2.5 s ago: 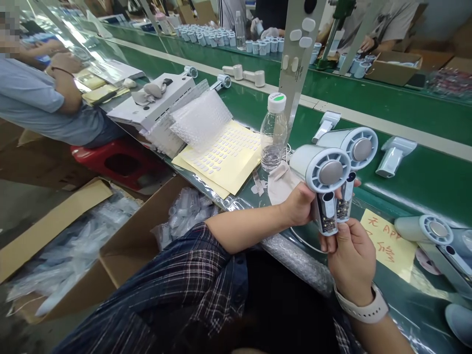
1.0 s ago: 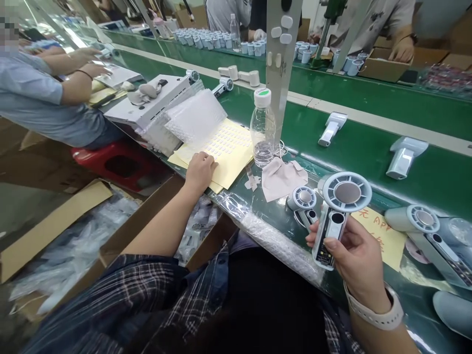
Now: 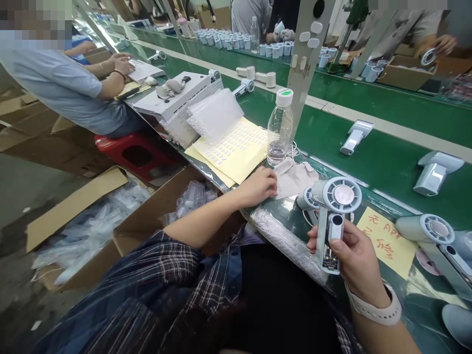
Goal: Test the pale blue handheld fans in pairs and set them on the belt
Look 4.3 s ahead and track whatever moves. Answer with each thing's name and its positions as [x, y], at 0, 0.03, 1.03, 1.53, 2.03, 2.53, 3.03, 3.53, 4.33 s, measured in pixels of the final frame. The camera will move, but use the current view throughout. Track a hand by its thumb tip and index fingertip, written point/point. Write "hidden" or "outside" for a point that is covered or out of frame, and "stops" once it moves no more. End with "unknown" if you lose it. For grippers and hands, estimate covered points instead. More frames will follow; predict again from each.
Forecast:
pale blue handheld fan: [309, 204] [309, 204] [309, 204] [309, 204] [309, 204] [322, 218] [329, 212] [332, 178] [338, 176]
pale blue handheld fan: [336, 213] [337, 214] [337, 214] [339, 212] [375, 210] [376, 208] [388, 207] [384, 206] [375, 202]
left hand: [277, 192]/[273, 192] [276, 195]/[271, 194] [361, 199]/[362, 196] [360, 177]/[358, 191] [327, 218]/[335, 183] [308, 221]/[333, 200] [320, 221]/[334, 196] [331, 152]/[339, 177] [349, 184]/[348, 192]
right hand: [325, 237]/[319, 229] [324, 237]/[318, 229] [321, 230]/[324, 225] [321, 225]/[326, 221] [362, 229]/[355, 223] [355, 225]/[375, 210] [384, 223]/[374, 211] [381, 219]/[371, 210] [376, 215]/[356, 204]

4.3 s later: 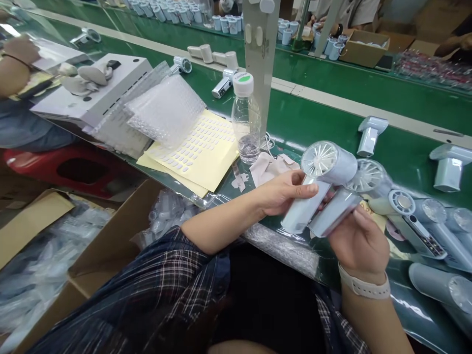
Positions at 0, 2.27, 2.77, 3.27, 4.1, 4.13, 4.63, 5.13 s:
pale blue handheld fan: [316, 179] hidden [307, 263] [294, 254] [348, 198] [348, 197] [357, 203] [357, 203]
pale blue handheld fan: [353, 192] hidden [349, 243] [329, 236] [373, 200] [373, 198] [387, 206] [387, 206]
pale blue handheld fan: [450, 165] [450, 165] [450, 165] [450, 165] [450, 165] [450, 165] outside hidden
left hand: [328, 187]/[327, 185] [329, 284]/[346, 194] [348, 254]/[388, 206] [356, 230]/[366, 218] [322, 161]/[327, 137] [329, 177]/[334, 151] [319, 233]/[332, 216] [331, 230]/[340, 213]

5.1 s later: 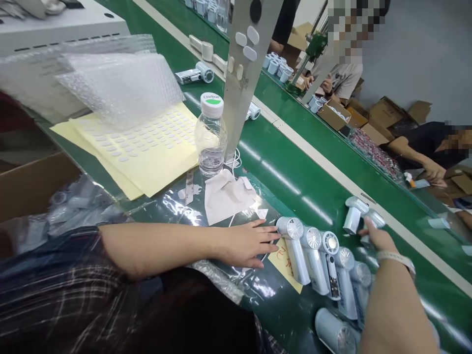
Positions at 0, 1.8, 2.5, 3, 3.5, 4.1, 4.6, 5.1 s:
pale blue handheld fan: [355, 212] [260, 185] [252, 186] [256, 198] [296, 230] [279, 197] stops
pale blue handheld fan: hidden hidden hidden hidden hidden hidden [284, 312] [275, 314]
left hand: [266, 267]/[280, 250] [212, 195]/[249, 211] [197, 183]/[241, 215] [204, 220]/[249, 225] [259, 241]/[267, 224] [264, 255]/[267, 221] [264, 255]/[267, 222] [268, 239]/[266, 214]

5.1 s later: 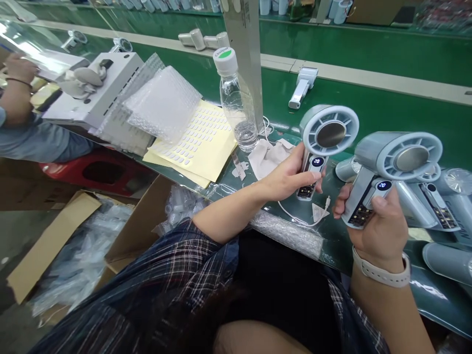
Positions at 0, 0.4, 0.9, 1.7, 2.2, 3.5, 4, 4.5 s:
pale blue handheld fan: [324, 144] [331, 148] [326, 151] [334, 166] [335, 157] [328, 205] [322, 205] [310, 205]
pale blue handheld fan: [388, 170] [386, 170] [383, 170] [386, 184] [396, 182] hidden hidden [441, 227]
left hand: [332, 173]/[319, 156] [335, 179]/[325, 161] [331, 160]/[311, 157] [340, 198]/[331, 176] [331, 177]/[330, 163] [329, 199]/[345, 188] unknown
right hand: [368, 193]/[362, 180] [376, 188]/[357, 182] [405, 183]/[355, 184] [393, 185]/[358, 190] [406, 191]/[378, 181] unknown

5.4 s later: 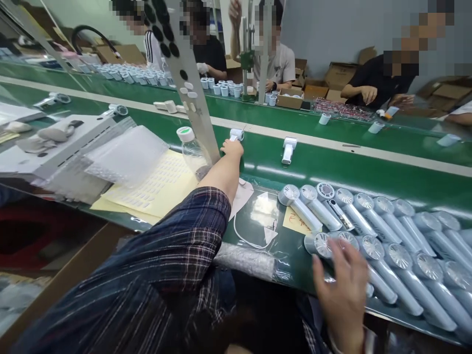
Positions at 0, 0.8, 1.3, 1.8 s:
pale blue handheld fan: [348, 246] hidden hidden [349, 259]
pale blue handheld fan: [288, 149] [279, 171] [262, 198] [262, 198]
pale blue handheld fan: [236, 136] [268, 159] [243, 183] [243, 183]
left hand: [246, 147]/[238, 142] [278, 180]/[269, 171] [125, 170]/[117, 166] [139, 153]/[128, 151]
right hand: [314, 257]/[322, 238] [281, 235]/[281, 226] [288, 241]/[292, 222] unknown

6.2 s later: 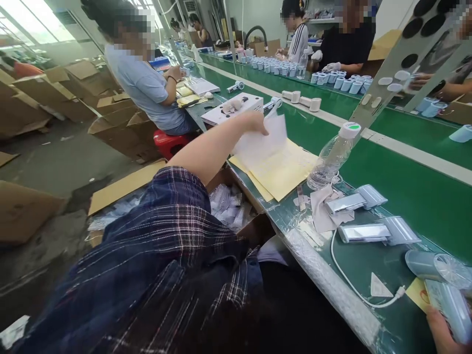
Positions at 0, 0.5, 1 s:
bubble wrap bag: [262, 144] [264, 155] [264, 152]
left hand: [267, 134]/[262, 122] [247, 161]/[233, 150] [258, 151]/[256, 149]

